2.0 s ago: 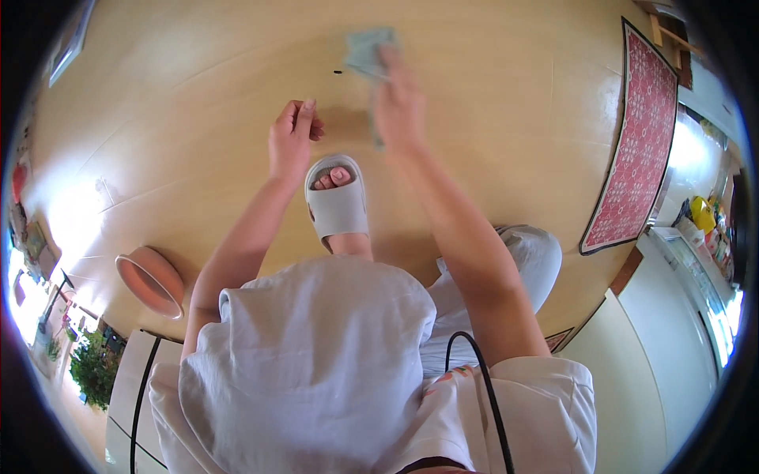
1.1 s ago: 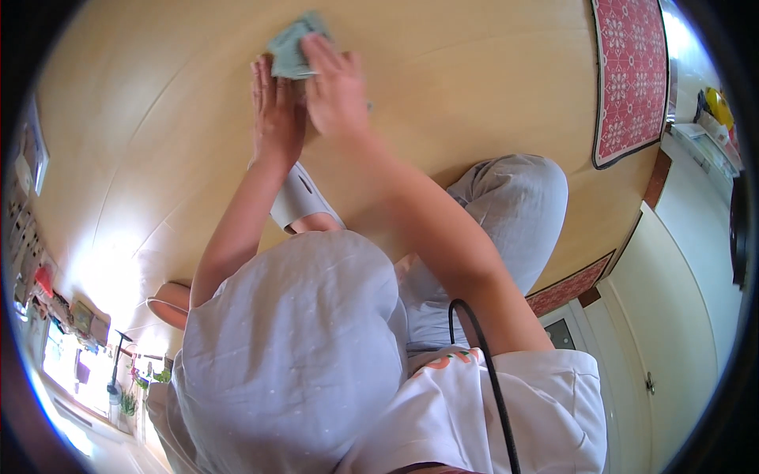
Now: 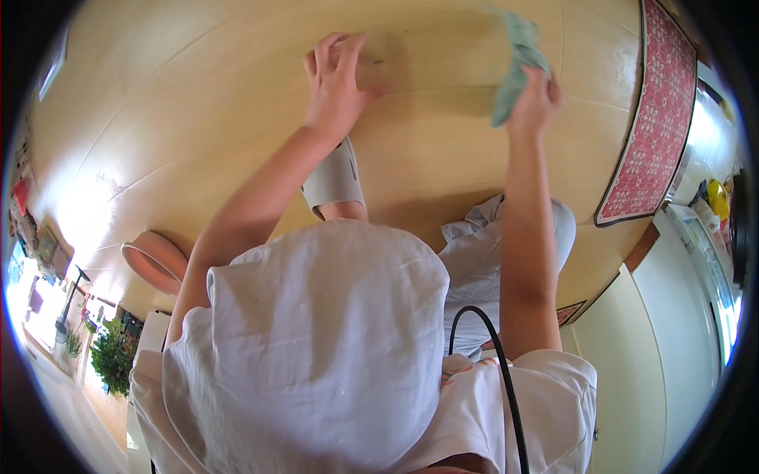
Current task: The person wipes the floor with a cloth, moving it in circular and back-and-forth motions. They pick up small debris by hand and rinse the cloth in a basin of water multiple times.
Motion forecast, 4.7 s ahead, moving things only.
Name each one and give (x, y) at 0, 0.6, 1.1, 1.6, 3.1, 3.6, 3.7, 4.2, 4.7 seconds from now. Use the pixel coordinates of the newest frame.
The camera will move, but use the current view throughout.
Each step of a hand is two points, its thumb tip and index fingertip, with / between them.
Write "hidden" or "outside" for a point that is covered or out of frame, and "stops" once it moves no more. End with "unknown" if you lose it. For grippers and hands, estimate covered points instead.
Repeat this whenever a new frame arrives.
green cloth: (519, 65) (471, 8) (459, 69) (478, 95) (545, 103) stops
small dark debris: (377, 60) (328, 73) hidden hidden hidden hidden hidden hidden hidden
left hand: (374, 72)/(371, 37) (327, 70)/(334, 60) (328, 58)/(332, 48) (345, 40)/(347, 34) (372, 41)/(362, 45) (404, 41)/(407, 27) (398, 45)/(406, 32) (355, 61)/(362, 36) (368, 72)/(382, 25)
right hand: (529, 68)/(528, 55) (473, 25)/(470, 7) (473, 58)/(463, 47) (493, 88)/(480, 77) (533, 125)/(547, 107) (531, 123)/(547, 107) stops

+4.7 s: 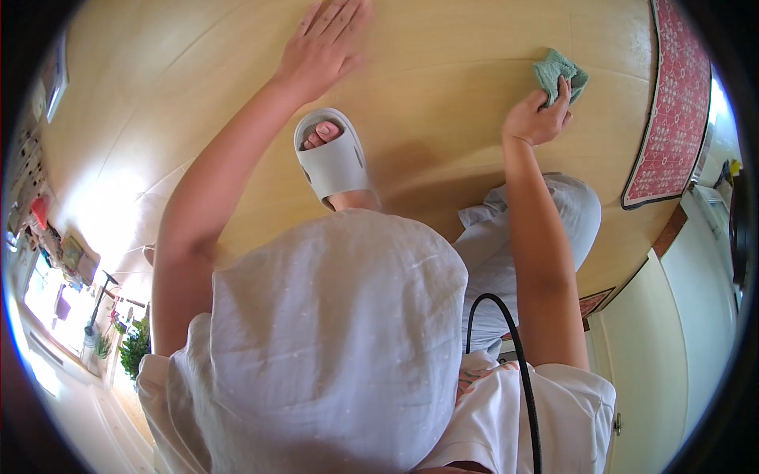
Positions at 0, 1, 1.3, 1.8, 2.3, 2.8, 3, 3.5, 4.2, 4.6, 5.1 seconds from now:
green cloth: (557, 77) (559, 76) (558, 75) (558, 75) (559, 76) (559, 75) (559, 77) (559, 75) (558, 76) (559, 76) (577, 110)
small dark debris: hidden (337, 24) (337, 24) (323, 18) (309, 12) (298, 16) hidden hidden hidden hidden hidden
left hand: (367, 56)/(373, 6) (329, 75)/(335, 18) (340, 87)/(329, 12) (323, 14)/outside (304, 15)/outside (310, 11)/outside (305, 11)/outside (295, 10)/outside (307, 20)/(290, 1) (303, 19)/outside (333, 31)/(313, 1)
right hand: (544, 94)/(562, 79) (543, 91)/(562, 79) (542, 88)/(563, 78) (543, 89)/(562, 77) (541, 89)/(562, 78) (543, 88)/(563, 78) (542, 88)/(563, 79) (542, 89)/(562, 79) (542, 90)/(562, 79) (541, 89)/(561, 78) (596, 109)/(587, 98)

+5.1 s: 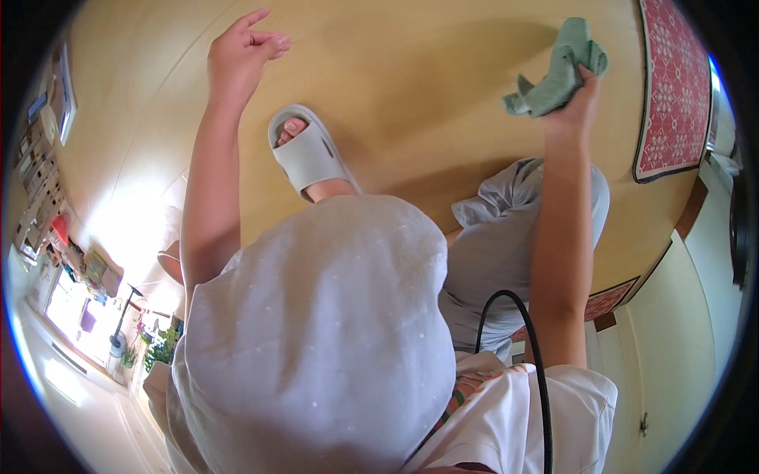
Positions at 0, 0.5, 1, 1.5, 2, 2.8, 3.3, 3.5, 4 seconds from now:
green cloth: (562, 71) (642, 133) (644, 120) (623, 104) (620, 90) (646, 111) (631, 66) outside (601, 84)
left hand: (284, 34)/(266, 11) outside (612, 16)/outside unknown
right hand: (581, 65)/(571, 57) (658, 137)/(649, 126) (658, 135)/(653, 130) (631, 114)/(627, 110) (628, 105)/(626, 104) (657, 118)/(650, 111) (634, 62)/(637, 59) outside (608, 83)/(605, 76)

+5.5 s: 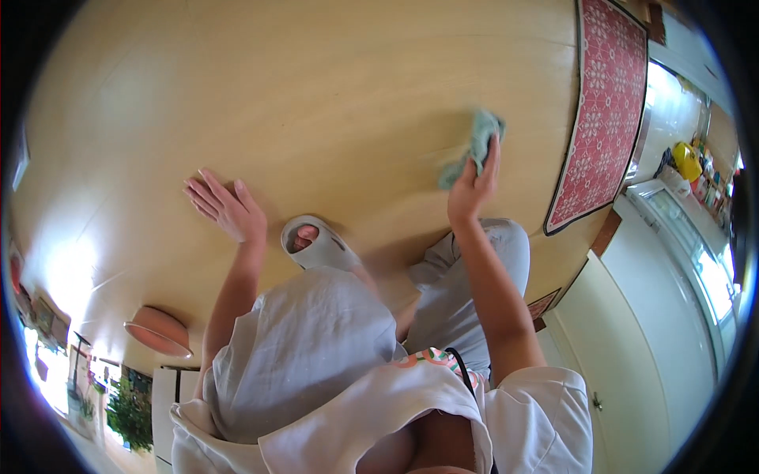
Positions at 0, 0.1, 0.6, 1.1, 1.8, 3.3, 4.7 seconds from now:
green cloth: (478, 142) (470, 165) (248, 111) (298, 53) (244, 34) hidden hidden
left hand: (240, 179)/(203, 169) (242, 178)/(205, 167) (250, 176)/(209, 167) (235, 157)/(187, 153) (157, 98)/(130, 109) (171, 94)/(141, 103) (176, 95)/(150, 104)
right hand: (463, 156)/(485, 131) (462, 173)/(483, 153) (271, 146)/(250, 106) (315, 95)/(296, 60) (284, 47)/(259, 31) unknown

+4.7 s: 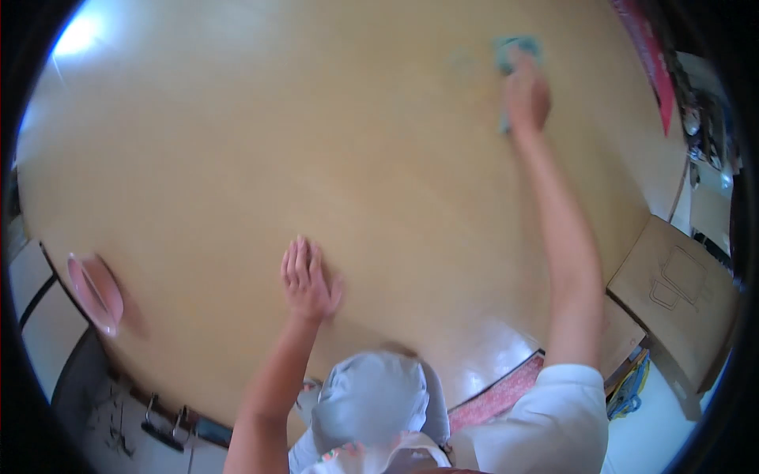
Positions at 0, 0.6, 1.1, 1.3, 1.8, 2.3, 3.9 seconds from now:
green cloth: (516, 62) (351, 93) (267, 212) (388, 146) (271, 304) (387, 242) (325, 323)
left hand: (335, 274)/(312, 246) (341, 269)/(318, 241) (344, 266)/(320, 246) (342, 265)/(327, 251) (285, 358)/(281, 352) (254, 369)/(249, 363) (262, 378)/(253, 375)
right hand: (491, 77)/(492, 62) (381, 123)/(359, 108) (301, 213)/(264, 208) (387, 153)/(377, 122) (287, 306)/(269, 307) (402, 253)/(388, 238) (320, 332)/(334, 320)

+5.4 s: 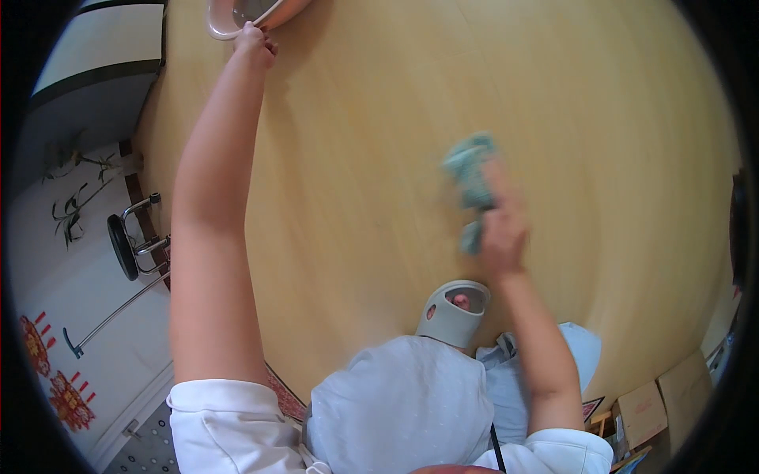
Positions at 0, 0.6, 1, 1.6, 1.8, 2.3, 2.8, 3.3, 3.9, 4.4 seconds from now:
green cloth: (471, 178) (404, 173) (386, 206) (652, 146) (631, 110) (481, 122) (382, 241) (442, 242) (555, 262) (460, 262)
pink plastic basin: (255, 11) (269, 12) (308, 32) (388, 61) (378, 100) (427, 189) (427, 189) hidden hidden hidden
left hand: (247, 25)/(265, 26) (275, 20)/(288, 21) (347, 27)/(368, 31) (464, 74)/(490, 97) (470, 93)/(494, 112) (286, 253)/(298, 247) (295, 269)/(309, 266) (326, 273)/(340, 275) (318, 268)/(332, 275) (324, 263)/(333, 272)
right hand: (498, 209)/(493, 169) (424, 188)/(416, 170) (411, 217)/(395, 197) (668, 142)/(669, 138) (639, 113)/(643, 100) (507, 130)/(493, 106) (400, 232)/(384, 238) (444, 251)/(424, 253) (575, 259)/(559, 242) (478, 277)/(472, 252)

